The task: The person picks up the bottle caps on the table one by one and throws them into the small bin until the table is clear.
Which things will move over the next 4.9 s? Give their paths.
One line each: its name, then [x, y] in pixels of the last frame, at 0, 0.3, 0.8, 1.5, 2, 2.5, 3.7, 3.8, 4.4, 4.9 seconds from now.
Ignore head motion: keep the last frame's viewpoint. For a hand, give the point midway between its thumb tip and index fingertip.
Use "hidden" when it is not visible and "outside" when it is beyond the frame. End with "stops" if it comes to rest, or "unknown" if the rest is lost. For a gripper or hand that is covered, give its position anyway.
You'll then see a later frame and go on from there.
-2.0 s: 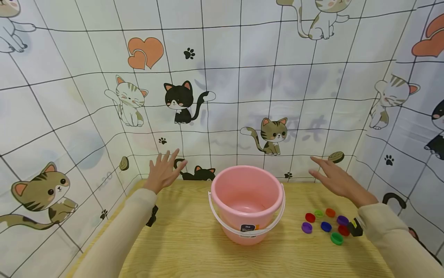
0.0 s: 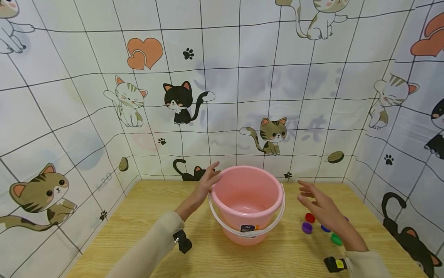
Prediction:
pink plastic bucket with white handle: [247, 205] [247, 205] [247, 205] [247, 208] [247, 212] [248, 216] stops
left hand: [222, 168] [226, 171] [228, 177] [226, 184] [225, 188] stops
right hand: [301, 189] [300, 190] [299, 191] [300, 193] [323, 190] [341, 200] [344, 216] stops

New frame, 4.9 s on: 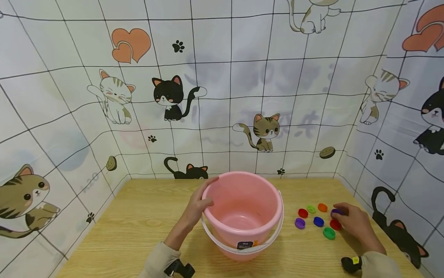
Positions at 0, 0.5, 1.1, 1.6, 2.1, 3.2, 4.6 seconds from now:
purple bottle cap: [336, 212] [335, 207] [332, 203] [331, 200] [330, 196] [325, 191] [318, 188]
right hand: [338, 210] [335, 205] [333, 202] [330, 200] [330, 196] [326, 192] [319, 190]

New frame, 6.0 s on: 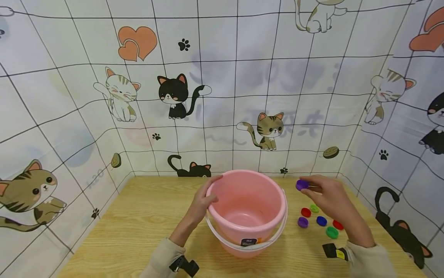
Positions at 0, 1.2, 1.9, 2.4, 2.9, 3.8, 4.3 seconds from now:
purple bottle cap: [302, 185] [278, 174] [267, 166] [259, 165] [253, 163] [248, 163] [247, 164]
right hand: [304, 185] [279, 176] [268, 168] [260, 166] [254, 164] [249, 164] [247, 165]

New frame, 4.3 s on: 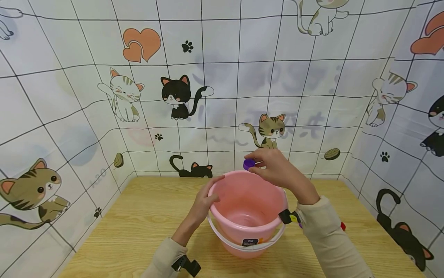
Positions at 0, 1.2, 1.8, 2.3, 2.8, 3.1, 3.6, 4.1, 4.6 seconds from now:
purple bottle cap: [249, 164] [248, 166] [248, 166] [246, 188] hidden hidden hidden hidden hidden
right hand: [249, 165] [249, 167] [249, 167] [249, 166] [249, 168] [250, 169] [269, 171] [290, 181] [305, 192]

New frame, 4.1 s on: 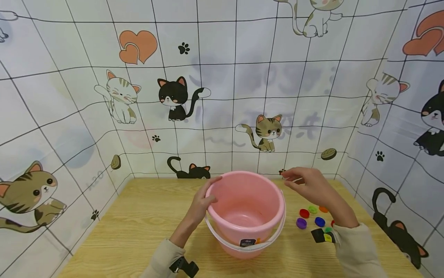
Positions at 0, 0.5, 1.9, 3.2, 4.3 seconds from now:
right hand: [286, 181] [302, 192] [322, 208] [341, 220] [340, 225]

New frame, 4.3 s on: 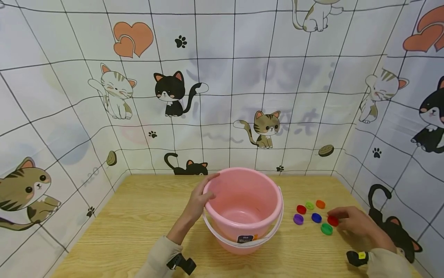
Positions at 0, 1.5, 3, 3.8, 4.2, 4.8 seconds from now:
red bottle cap: [333, 220] [333, 217] [330, 206] [328, 202] [327, 200] [325, 197]
right hand: [336, 221] [333, 217] [331, 206] [330, 202] [328, 201] [326, 198]

